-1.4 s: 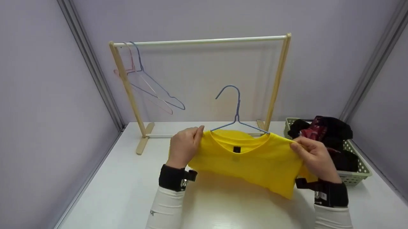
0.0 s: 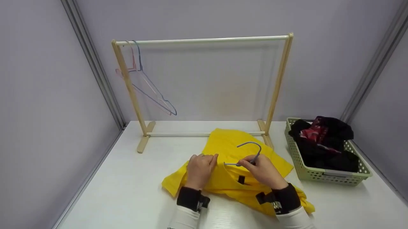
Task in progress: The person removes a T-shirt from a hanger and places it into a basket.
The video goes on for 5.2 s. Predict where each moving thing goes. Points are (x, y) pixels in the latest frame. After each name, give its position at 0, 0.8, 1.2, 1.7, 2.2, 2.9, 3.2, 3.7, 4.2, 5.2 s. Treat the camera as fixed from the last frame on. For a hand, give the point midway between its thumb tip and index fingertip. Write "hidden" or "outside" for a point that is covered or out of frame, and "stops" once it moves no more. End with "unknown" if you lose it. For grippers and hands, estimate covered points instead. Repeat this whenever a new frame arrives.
yellow T-shirt: (235, 169) (235, 172) (236, 171) (234, 166) (231, 166) (230, 158) (230, 158) (230, 158) (230, 158) (231, 163)
blue wire hanger: (249, 165) (261, 163) (261, 154) (280, 134) (319, 133) (292, 136) (288, 137) (285, 137) (273, 130) (204, 114)
left hand: (215, 160) (198, 155) (196, 154) (201, 157) (199, 157) (238, 157) (250, 168) (246, 171) (240, 166) (208, 151)
right hand: (239, 161) (255, 159) (265, 152) (294, 140) (328, 146) (299, 149) (295, 150) (294, 148) (276, 138) (247, 160)

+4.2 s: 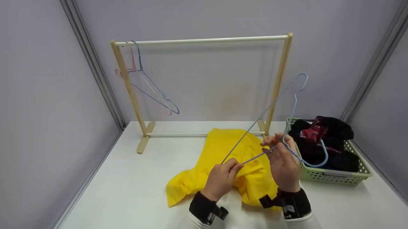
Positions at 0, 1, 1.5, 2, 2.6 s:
yellow T-shirt: (231, 156) (231, 163) (229, 164) (228, 165) hidden
blue wire hanger: (273, 130) (204, 114) (193, 111) (187, 99) hidden
left hand: (240, 166) (208, 151) (205, 143) (203, 124) unknown
right hand: (276, 138) (247, 160) (241, 161) (236, 167) unknown

